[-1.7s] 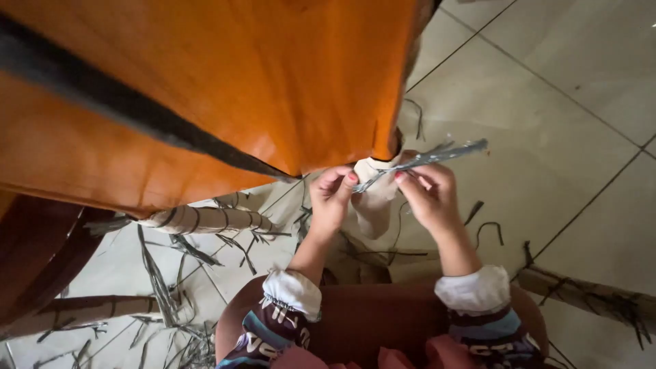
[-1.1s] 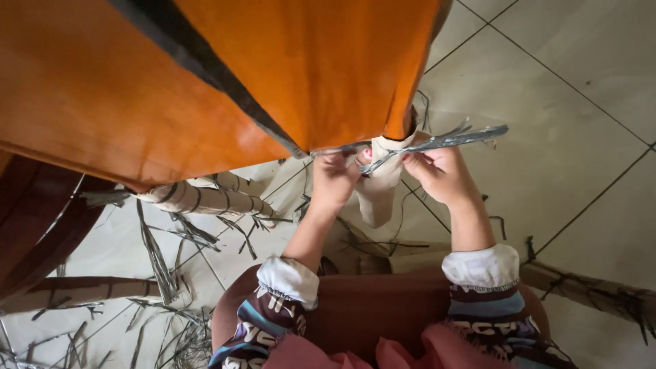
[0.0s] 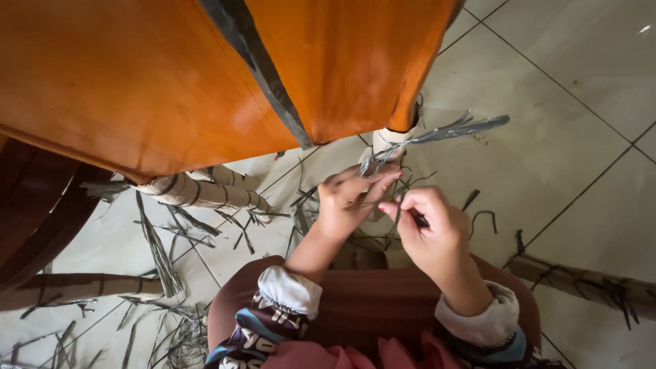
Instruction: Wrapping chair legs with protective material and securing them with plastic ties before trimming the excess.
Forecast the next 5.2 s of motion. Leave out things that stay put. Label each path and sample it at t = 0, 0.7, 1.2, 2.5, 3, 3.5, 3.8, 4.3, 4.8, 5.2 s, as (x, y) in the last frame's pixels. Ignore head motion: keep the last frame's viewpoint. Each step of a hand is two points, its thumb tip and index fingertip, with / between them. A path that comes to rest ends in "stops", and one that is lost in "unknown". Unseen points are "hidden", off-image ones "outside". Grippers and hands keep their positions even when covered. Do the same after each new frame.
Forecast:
grey plastic tie strip: (398, 197) (375, 193) (385, 185) (389, 178) (379, 183) (383, 170) (374, 176) (377, 168) (385, 176) (393, 186)
left hand: (389, 177)/(386, 176) (386, 180)/(396, 183) (389, 177)/(398, 181) (387, 186)/(393, 191) (384, 180)/(378, 177) (343, 160)/(359, 172) (322, 153)/(338, 169) (337, 153)/(354, 177) (386, 181)/(385, 176) (399, 183)/(394, 175)
right hand: (388, 201)/(407, 208) (401, 183)/(414, 160) (414, 190)/(413, 186) (407, 181)/(405, 169) (405, 183)/(414, 160) (428, 172)/(425, 168) (399, 185)/(388, 193) (417, 155)/(400, 158) (413, 186)/(412, 188) (394, 216)/(398, 214)

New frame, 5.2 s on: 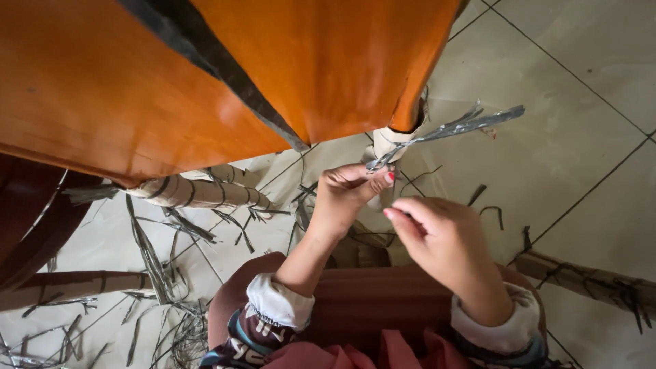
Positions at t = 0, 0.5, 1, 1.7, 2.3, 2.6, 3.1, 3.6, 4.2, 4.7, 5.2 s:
grey plastic tie strip: (390, 179) (393, 178) (383, 178) (379, 171) (383, 171) (381, 163) (406, 142) stops
grey plastic tie strip: (477, 195) (477, 195) (477, 195) (477, 195) (477, 195) (477, 195) (477, 195) (477, 195) (448, 136) (429, 212) (394, 217)
left hand: (396, 177)/(391, 169) (395, 178)/(391, 166) (380, 182)/(382, 174) (382, 180)/(373, 180) (375, 175)/(371, 172) (352, 165)/(350, 164) (370, 262)/(368, 257) (371, 266)/(377, 251) (392, 231)/(394, 212) (391, 223)/(401, 223) (380, 222)/(388, 218)
right hand: (389, 212)/(393, 210) (426, 181)/(430, 175) (388, 175)/(392, 172) (394, 171)/(402, 154) (386, 179)/(400, 169) (421, 154)/(438, 150) (475, 206)/(473, 193) (454, 195)/(453, 195) (433, 144)/(431, 148) (449, 169)/(451, 155) (402, 224)/(399, 222)

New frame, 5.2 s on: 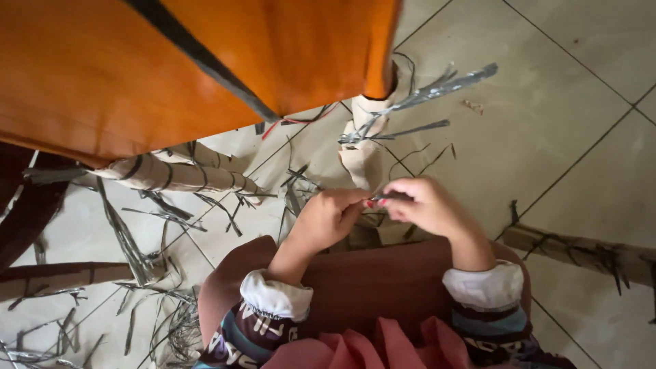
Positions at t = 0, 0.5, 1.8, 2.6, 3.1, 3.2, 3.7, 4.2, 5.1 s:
grey plastic tie strip: (377, 198) (440, 116) (346, 147) (304, 148) (310, 161) (337, 157) (367, 166) (357, 168) (351, 168)
left hand: (364, 204)/(371, 200) (347, 173)/(329, 149) (333, 142)/(331, 141) (340, 137)/(330, 132) (339, 144)/(337, 146) (338, 145)/(341, 149) (351, 160)/(358, 157) (348, 160)/(360, 159) (349, 168)/(350, 166)
right hand: (387, 206)/(384, 205) (463, 130)/(454, 132) (353, 141)/(345, 161) (345, 144)/(340, 132) (360, 154)/(364, 148) (364, 158)/(363, 153) (358, 178)/(350, 176) (367, 173)/(370, 164) (373, 159)/(375, 160)

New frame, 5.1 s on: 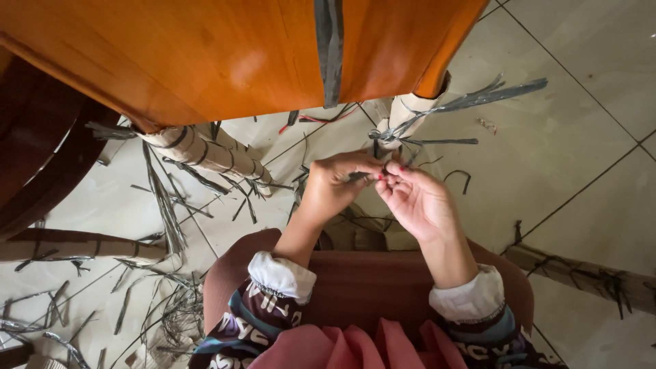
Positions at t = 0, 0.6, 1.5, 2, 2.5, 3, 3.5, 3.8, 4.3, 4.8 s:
grey plastic tie strip: (381, 172) (367, 159) (397, 147) (385, 157) (376, 165) (382, 155) (384, 153) (386, 155) (392, 157) (401, 141)
left hand: (379, 171)/(381, 170) (345, 127)/(359, 144) (375, 149)/(379, 148) (383, 155)/(380, 144) (384, 158)/(384, 146) (378, 155)/(379, 148) (380, 159)/(381, 155) (381, 161)/(378, 155) (385, 161)/(388, 158) (360, 152)/(364, 147)
right hand: (401, 167)/(403, 168) (362, 193)/(361, 202) (424, 155)/(420, 149) (377, 183)/(378, 184) (395, 160)/(392, 155) (386, 159)/(392, 154) (390, 161)/(394, 153) (393, 158)/(412, 143) (399, 161)/(413, 149) (425, 150)/(453, 130)

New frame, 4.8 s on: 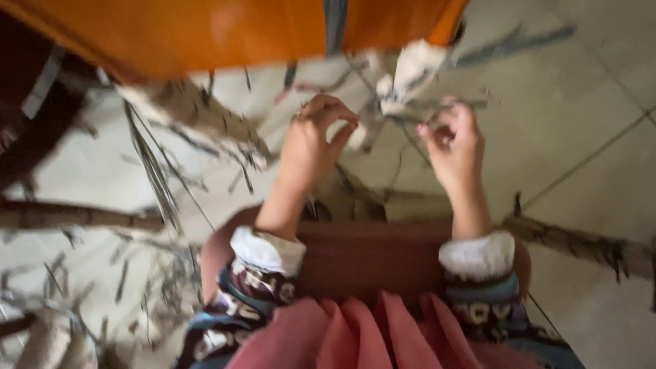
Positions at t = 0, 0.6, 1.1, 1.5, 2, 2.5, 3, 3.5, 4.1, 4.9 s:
dark plastic tie strip: (387, 194) (387, 194) (336, 167) (339, 160) (369, 174) (389, 181) (389, 181) (389, 181) (389, 181) hidden
left hand: (353, 128)/(357, 123) (375, 278)/(373, 263) (370, 269)/(370, 271) (352, 183)/(344, 170) (364, 198)/(339, 181) (363, 259)/(360, 249) (366, 275)/(365, 256) (367, 284)/(368, 262) (368, 259)/(371, 260) outside
right hand: (419, 127)/(447, 106) (374, 198)/(367, 189) (355, 186)/(358, 185) (364, 179)/(363, 174) (394, 175)/(391, 176) (360, 193)/(354, 195) (345, 209)/(347, 206) (346, 180)/(349, 187) (351, 213)/(346, 211) (185, 320)/(183, 314)

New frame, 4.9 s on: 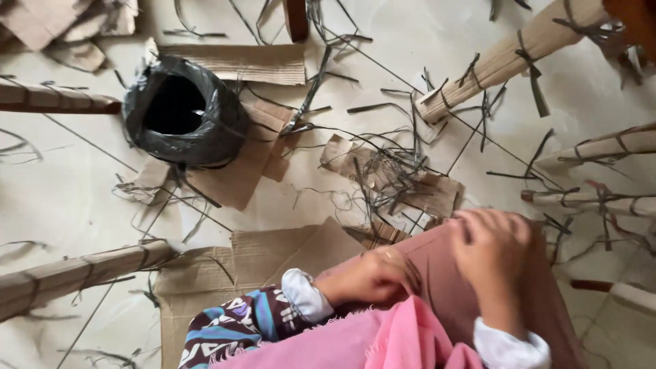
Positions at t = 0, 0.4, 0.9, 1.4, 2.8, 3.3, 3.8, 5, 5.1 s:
roll of black plastic twine: (184, 111) (184, 111) (184, 111) (184, 111) (184, 111) (184, 111) (210, 173) (501, 139) (503, 128)
left hand: (402, 286)/(409, 294) (362, 244)/(372, 244) (358, 235)/(363, 247) (354, 234)/(359, 239) (275, 162)/(269, 130) (268, 184)/(233, 144) (261, 199)/(248, 178) (490, 162)/(498, 164) (484, 166)/(505, 155)
right hand: (458, 220)/(459, 214) (382, 228)/(387, 222) (401, 235)/(405, 236) (424, 232)/(422, 232) (520, 205)/(509, 211) unknown

